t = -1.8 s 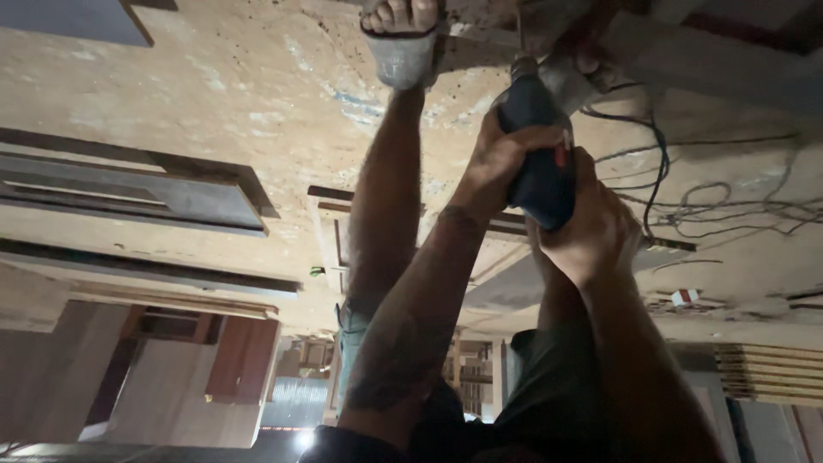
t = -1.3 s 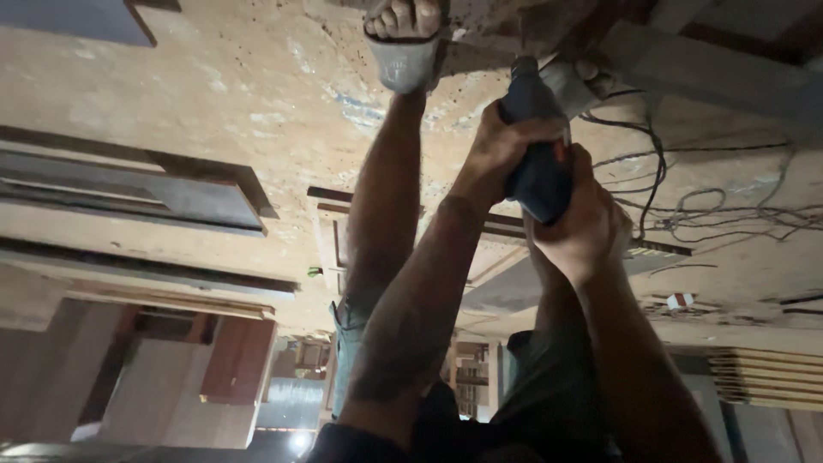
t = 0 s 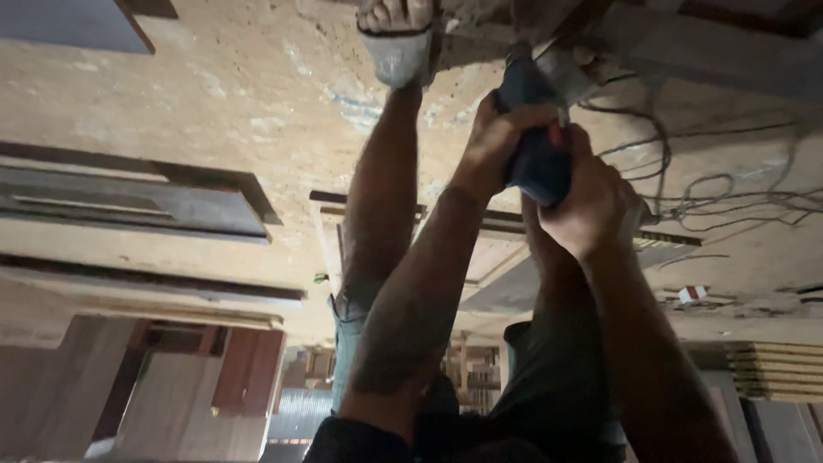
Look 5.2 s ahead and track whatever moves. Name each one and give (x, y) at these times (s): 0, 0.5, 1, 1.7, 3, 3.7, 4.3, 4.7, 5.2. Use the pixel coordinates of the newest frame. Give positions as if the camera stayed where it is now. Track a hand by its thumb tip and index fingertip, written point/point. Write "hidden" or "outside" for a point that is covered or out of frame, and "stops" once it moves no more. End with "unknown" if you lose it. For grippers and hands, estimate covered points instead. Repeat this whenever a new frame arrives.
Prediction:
blue electric drill: (534, 129) (579, 342) (575, 337) (580, 239) (561, 157) (563, 158) (582, 151) (576, 151) (575, 151)
left hand: (547, 112)/(544, 111) (565, 247)/(574, 253) (593, 245)/(592, 238) (560, 168)/(561, 151) (574, 157)/(531, 103) (575, 151)/(527, 100) (611, 160)/(538, 94) (599, 155)/(539, 98) (596, 155)/(537, 99)
right hand: (534, 189)/(570, 125) (577, 415)/(638, 356) (572, 405)/(636, 348) (591, 302)/(623, 245) (575, 236)/(610, 174) (576, 238)/(614, 175) (581, 232)/(643, 176) (575, 230)/(636, 174) (573, 231)/(631, 174)

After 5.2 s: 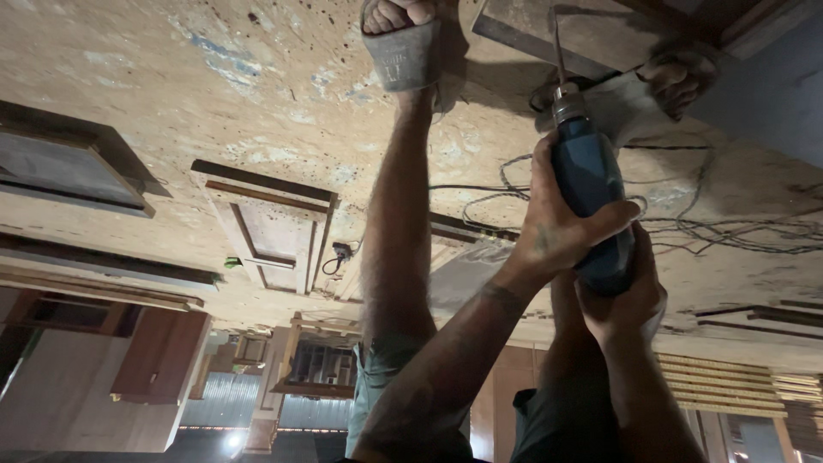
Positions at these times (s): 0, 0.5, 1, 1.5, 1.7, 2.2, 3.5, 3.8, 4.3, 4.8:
blue electric drill: (592, 193) (592, 194) (591, 192) (592, 193) (591, 191) (568, 193) (570, 178) (566, 179) (568, 178) (565, 169)
left hand: (632, 211)/(561, 133) (632, 211)/(560, 132) (632, 210)/(560, 129) (633, 210)/(562, 129) (626, 210)/(558, 135) (593, 177)/(593, 175) (561, 171)/(594, 159) (546, 167)/(583, 158) (540, 180)/(584, 161) (555, 146)/(582, 144)
right hand: (571, 270)/(637, 221) (571, 272)/(636, 222) (571, 265)/(635, 221) (569, 265)/(630, 222) (568, 263)/(629, 217) (566, 272)/(616, 185) (574, 263)/(618, 173) (571, 264)/(619, 174) (575, 263)/(617, 173) (576, 260)/(615, 161)

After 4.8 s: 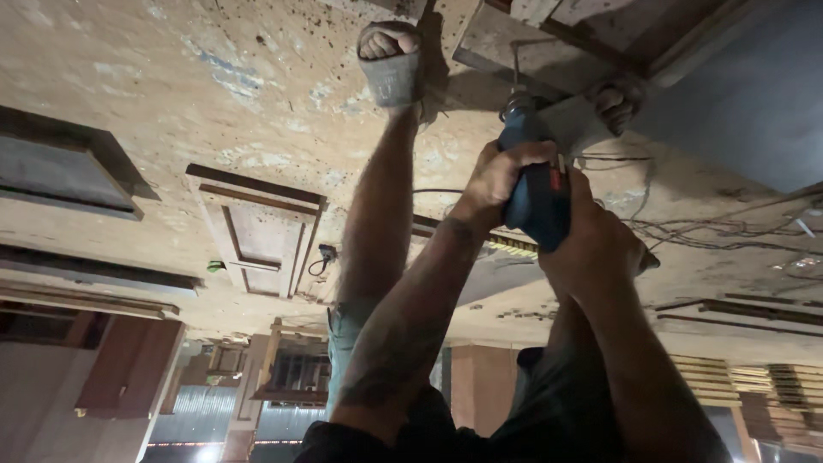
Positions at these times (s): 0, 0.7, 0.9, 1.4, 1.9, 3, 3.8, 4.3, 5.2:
blue electric drill: (534, 174) (528, 182) (533, 178) (537, 165) (537, 167) (540, 161) (551, 223) (578, 349) (589, 237)
left hand: (525, 154)/(547, 153) (531, 151)/(542, 155) (533, 153)/(546, 157) (534, 141)/(548, 151) (539, 139)/(548, 144) (538, 139)/(551, 137) (549, 192)/(547, 189) (576, 252)/(582, 261) (612, 209)/(565, 170)
right hand: (545, 250)/(573, 167) (548, 245)/(566, 167) (542, 238)/(573, 166) (540, 228)/(575, 152) (542, 235)/(574, 157) (561, 223)/(577, 155) (573, 282)/(583, 224) (605, 410)/(627, 356) (611, 298)/(627, 238)

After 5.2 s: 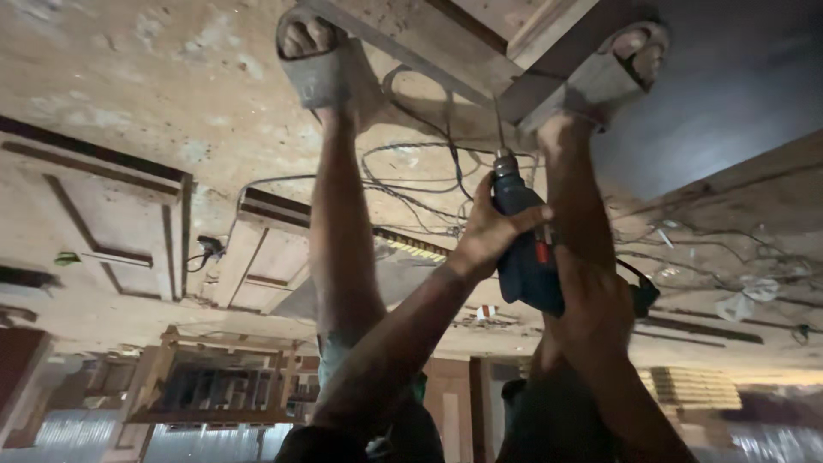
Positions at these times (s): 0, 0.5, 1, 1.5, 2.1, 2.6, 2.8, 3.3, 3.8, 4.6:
blue electric drill: (527, 242) (518, 213) (518, 212) (521, 210) (521, 208) (520, 207) (507, 209) (527, 200) (632, 143) (517, 188)
left hand: (552, 214)/(506, 171) (534, 182)/(497, 140) (534, 175)/(500, 140) (534, 170)/(495, 141) (534, 169)/(491, 138) (528, 168)/(505, 136) (493, 167)/(506, 150) (506, 154)/(533, 161) (534, 162)/(529, 147) (524, 164)/(533, 166)
right hand: (545, 305)/(564, 245) (540, 283)/(551, 218) (542, 291)/(556, 217) (544, 286)/(557, 215) (539, 286)/(560, 217) (545, 282)/(553, 212) (534, 265)/(516, 215) (554, 269)/(548, 196) (647, 217)/(679, 154) (531, 246)/(544, 170)

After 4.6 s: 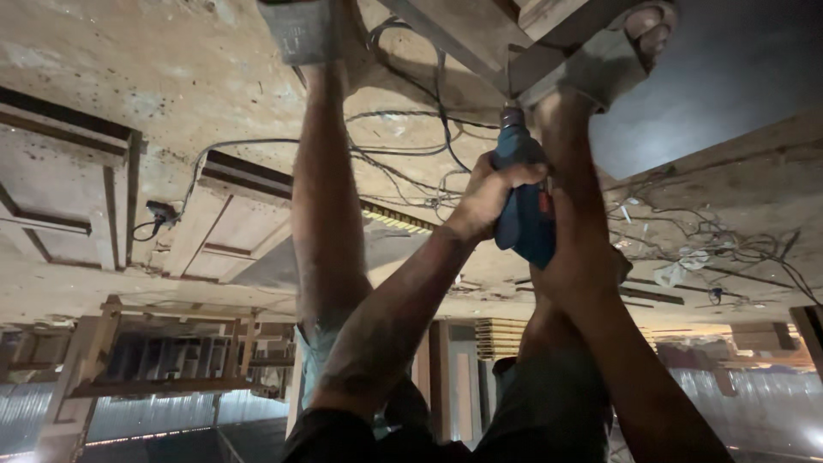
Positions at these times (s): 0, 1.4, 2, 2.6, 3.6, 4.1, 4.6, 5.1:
left hand: (535, 171)/(539, 172) (533, 162)/(540, 167) (528, 158)/(536, 162) (523, 158)/(532, 161) (521, 153)/(529, 155) (520, 150)/(532, 160) (519, 150)/(529, 155) (530, 152)/(538, 153)
right hand: (532, 248)/(556, 179) (538, 248)/(553, 175) (539, 251)/(555, 180) (540, 242)/(550, 173) (543, 241)/(547, 171) (545, 238)/(547, 172) (539, 241)/(543, 170) (542, 231)/(558, 170)

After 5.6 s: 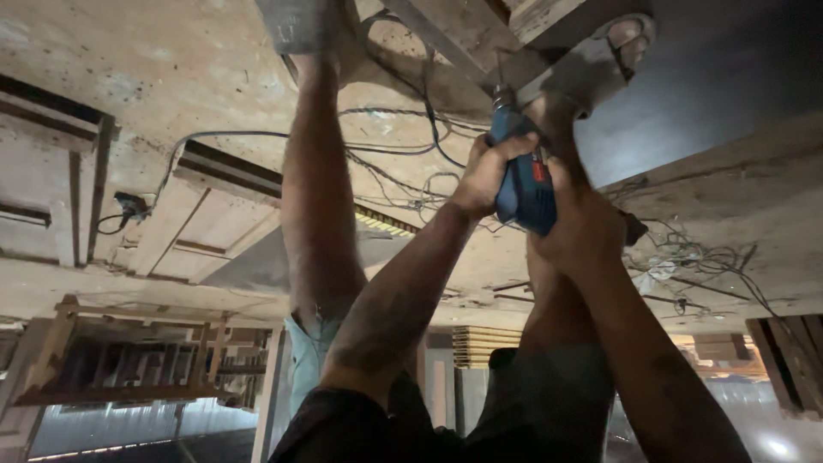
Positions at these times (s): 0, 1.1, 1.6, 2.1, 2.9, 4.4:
blue electric drill: (522, 170) (528, 195) (525, 338) (486, 322) (737, 301) (541, 153)
left hand: (529, 134)/(533, 141) (541, 164)/(544, 164) (526, 241)/(542, 258) (578, 244)/(576, 269) outside (574, 85)/(524, 53)
right hand: (531, 222)/(551, 156) (532, 255)/(565, 182) (534, 393)/(575, 337) (481, 336)/(496, 272) (593, 366)/(620, 308) (553, 222)/(650, 155)

